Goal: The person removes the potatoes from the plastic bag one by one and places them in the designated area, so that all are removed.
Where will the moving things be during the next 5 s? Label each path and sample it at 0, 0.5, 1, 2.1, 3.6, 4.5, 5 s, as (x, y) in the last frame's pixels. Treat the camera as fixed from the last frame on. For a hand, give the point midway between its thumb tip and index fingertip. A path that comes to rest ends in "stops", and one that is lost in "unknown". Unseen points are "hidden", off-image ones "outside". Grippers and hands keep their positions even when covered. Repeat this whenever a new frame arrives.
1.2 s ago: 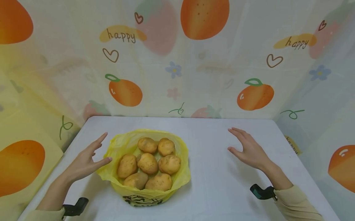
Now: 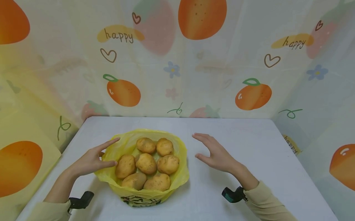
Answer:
yellow-brown potato: (168, 165) (168, 165) (168, 165) (168, 164) (169, 164) (172, 157) (176, 149)
right hand: (191, 146) (179, 148) (168, 154) (166, 157) (167, 161) (172, 155) (177, 147)

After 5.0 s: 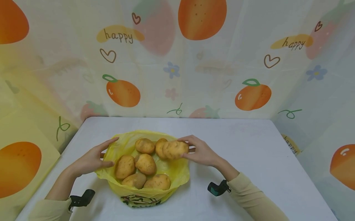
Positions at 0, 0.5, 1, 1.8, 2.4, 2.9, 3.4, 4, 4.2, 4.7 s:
yellow-brown potato: (176, 150) (184, 139) (193, 134) (202, 133) (206, 132) stops
right hand: (176, 148) (185, 138) (193, 133) (201, 133) (206, 132) (206, 132) (207, 131) (207, 131) (207, 130) (209, 127)

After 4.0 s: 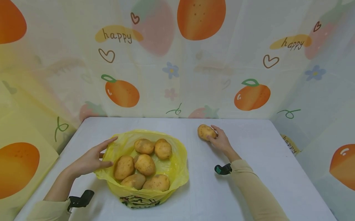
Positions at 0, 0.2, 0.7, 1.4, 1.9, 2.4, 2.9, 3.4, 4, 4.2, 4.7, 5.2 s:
right hand: (206, 131) (206, 130) (208, 127) (197, 127) (181, 135) (168, 151) (158, 163) (154, 171) (154, 179) stops

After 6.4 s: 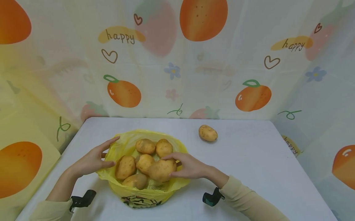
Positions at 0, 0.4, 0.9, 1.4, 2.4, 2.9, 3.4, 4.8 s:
yellow-brown potato: (163, 170) (170, 161) (183, 147) (196, 137) (216, 127) (222, 125) (226, 127) (224, 132)
right hand: (162, 167) (171, 159) (183, 146) (196, 137) (215, 126) (221, 125) (225, 126) (223, 130)

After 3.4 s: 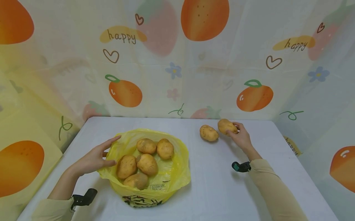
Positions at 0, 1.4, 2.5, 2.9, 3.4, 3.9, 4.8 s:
right hand: (226, 126) (224, 131) (224, 131) (225, 130) (226, 127) (219, 126) (200, 130)

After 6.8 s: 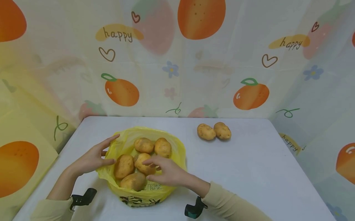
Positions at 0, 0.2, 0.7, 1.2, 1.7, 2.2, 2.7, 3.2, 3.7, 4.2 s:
yellow potato with a grayish end: (133, 182) (133, 182) (133, 182) (134, 182) (134, 183) (134, 184) (137, 182) (143, 176) (151, 172) (161, 167)
right hand: (142, 170) (138, 173) (132, 176) (130, 178) (133, 183) (132, 183) (135, 180) (144, 171) (153, 169) (163, 165)

